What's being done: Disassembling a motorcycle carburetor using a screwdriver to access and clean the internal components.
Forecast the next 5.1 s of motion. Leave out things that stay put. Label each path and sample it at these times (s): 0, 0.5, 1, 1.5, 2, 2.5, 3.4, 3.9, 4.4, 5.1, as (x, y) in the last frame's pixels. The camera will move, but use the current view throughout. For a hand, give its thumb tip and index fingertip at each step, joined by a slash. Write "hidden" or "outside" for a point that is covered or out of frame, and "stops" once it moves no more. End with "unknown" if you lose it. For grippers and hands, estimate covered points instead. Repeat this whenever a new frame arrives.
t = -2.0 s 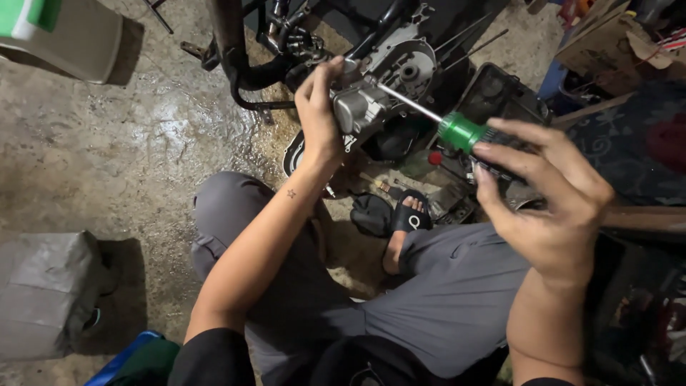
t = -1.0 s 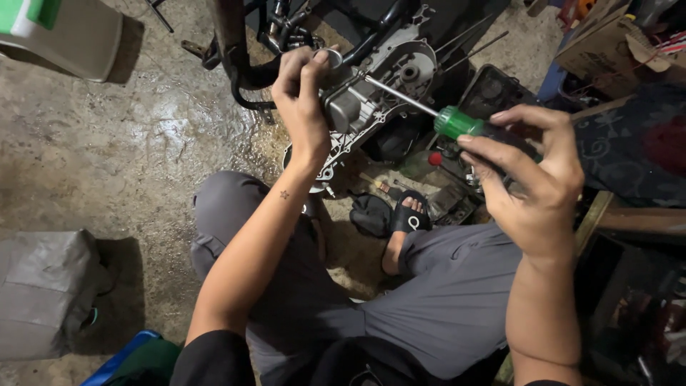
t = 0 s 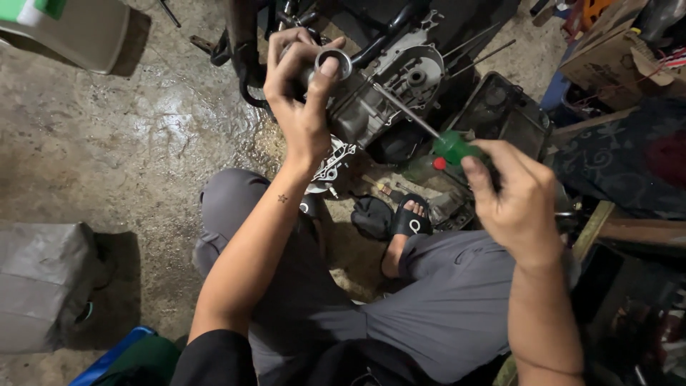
green and black screwdriver: (448, 145) (442, 156) (435, 162) (449, 156) (481, 138) (494, 129) (506, 134) (501, 132) (497, 137) (519, 60)
silver metal carburetor: (345, 94) (339, 100) (337, 100) (348, 100) (373, 122) (387, 139) (389, 142) (386, 142) (384, 143) (377, 86)
left hand: (331, 63)/(333, 63) (335, 76)/(334, 65) (333, 80)/(335, 64) (346, 70)/(338, 75) (362, 87)/(377, 92) (376, 102)/(391, 114) (374, 110)/(388, 115) (370, 110)/(386, 113) (368, 110)/(381, 119) (353, 54)/(371, 58)
right hand: (465, 157)/(472, 148) (429, 178)/(463, 141) (439, 178)/(447, 152) (488, 153)/(466, 133) (506, 133)/(544, 119) (513, 138)/(586, 99) (545, 141)/(619, 126) (543, 153)/(598, 118) (529, 160)/(588, 122) (573, 59)/(652, 11)

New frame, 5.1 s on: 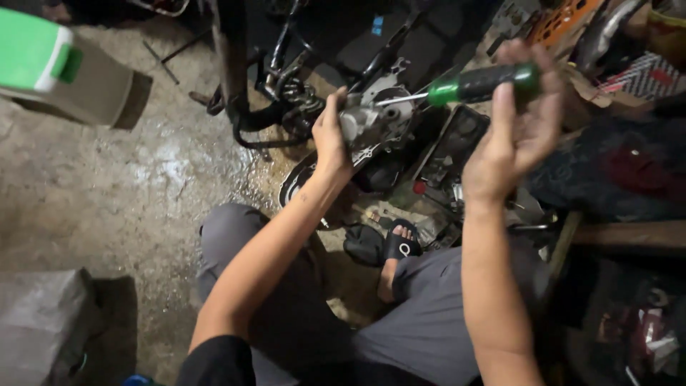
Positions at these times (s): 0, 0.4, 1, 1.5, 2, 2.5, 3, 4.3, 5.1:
green and black screwdriver: (459, 89) (452, 91) (447, 94) (449, 92) (442, 102) (435, 107) (433, 112) (439, 101) (440, 96)
silver metal carburetor: (359, 120) (353, 132) (355, 134) (354, 137) (358, 138) stops
left hand: (337, 95)/(353, 98) (333, 103)/(346, 103) (334, 107)/(347, 103) (334, 108)/(350, 107) (339, 109)/(356, 114) (345, 113)/(361, 118) (345, 114)/(361, 118) (341, 114)/(352, 114) (340, 113)/(358, 115)
right hand: (498, 86)/(538, 50) (475, 94)/(514, 56) (446, 95)/(509, 57) (460, 97)/(517, 55) (454, 117)/(484, 76) (431, 135)/(462, 71) (429, 115)/(461, 87) (446, 114)/(480, 71) (457, 106)/(484, 60)

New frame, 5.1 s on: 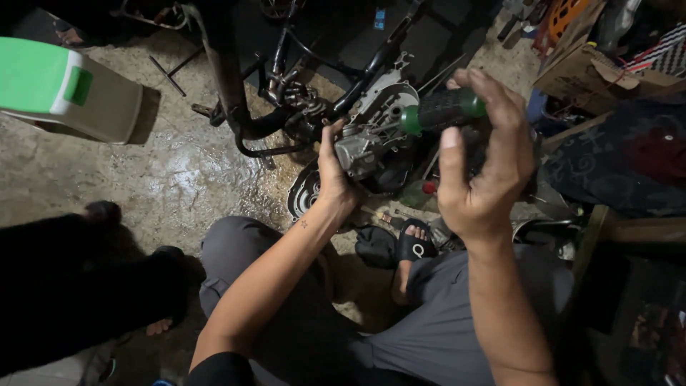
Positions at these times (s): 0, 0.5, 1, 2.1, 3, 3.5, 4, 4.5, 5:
green and black screwdriver: (429, 116) (417, 119) (403, 121) (432, 127) (443, 129) (451, 141) (423, 152) (423, 146) (464, 133)
silver metal carburetor: (357, 152) (363, 149) (369, 148) (361, 154) (359, 157) (362, 156) (372, 161) (378, 165) (410, 158)
left hand: (334, 125)/(354, 124) (328, 129)/(345, 121) (330, 132)/(347, 122) (336, 128)/(357, 129) (342, 128)/(360, 133) (346, 123)/(355, 137) (359, 128)/(357, 134) (368, 127)/(377, 142) (418, 166)/(402, 139)
right hand: (448, 124)/(474, 76) (434, 135)/(464, 80) (426, 130)/(455, 72) (439, 144)/(487, 89) (455, 147)/(512, 97) (420, 134)/(416, 132) (395, 149)/(395, 149) (405, 149)/(407, 151) (440, 145)/(443, 147)

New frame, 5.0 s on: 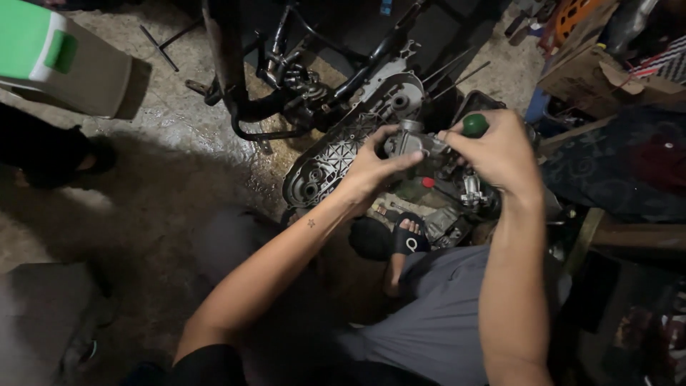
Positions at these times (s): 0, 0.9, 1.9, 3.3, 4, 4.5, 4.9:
green and black screwdriver: (474, 127) (490, 129) (473, 131) (477, 128) (471, 132) (476, 131) (477, 128)
left hand: (424, 158)/(408, 129) (434, 177)/(402, 111) (431, 167)/(399, 111) stops

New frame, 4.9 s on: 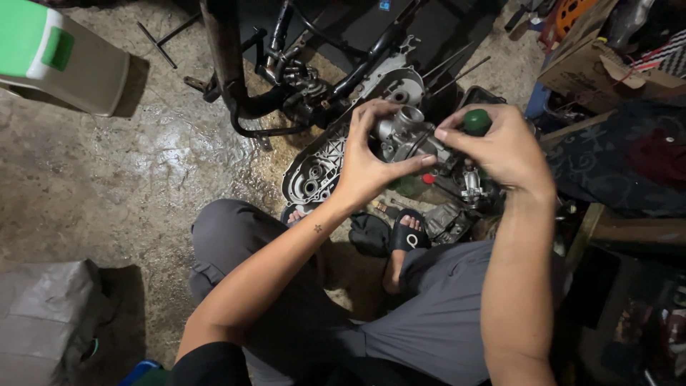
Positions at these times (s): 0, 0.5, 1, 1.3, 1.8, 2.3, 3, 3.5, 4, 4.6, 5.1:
green and black screwdriver: (476, 123) (476, 123) (477, 123) (470, 125) (486, 124) (482, 123) (490, 125) (484, 125) stops
left hand: (432, 162)/(399, 110) (432, 161)/(398, 108) (433, 161)/(399, 109) (427, 160)/(398, 111) (441, 181)/(414, 108) (438, 179)/(411, 105) (436, 183)/(414, 105) (434, 180)/(411, 104) (433, 176)/(406, 102) (437, 172)/(408, 100) (434, 180)/(410, 103)

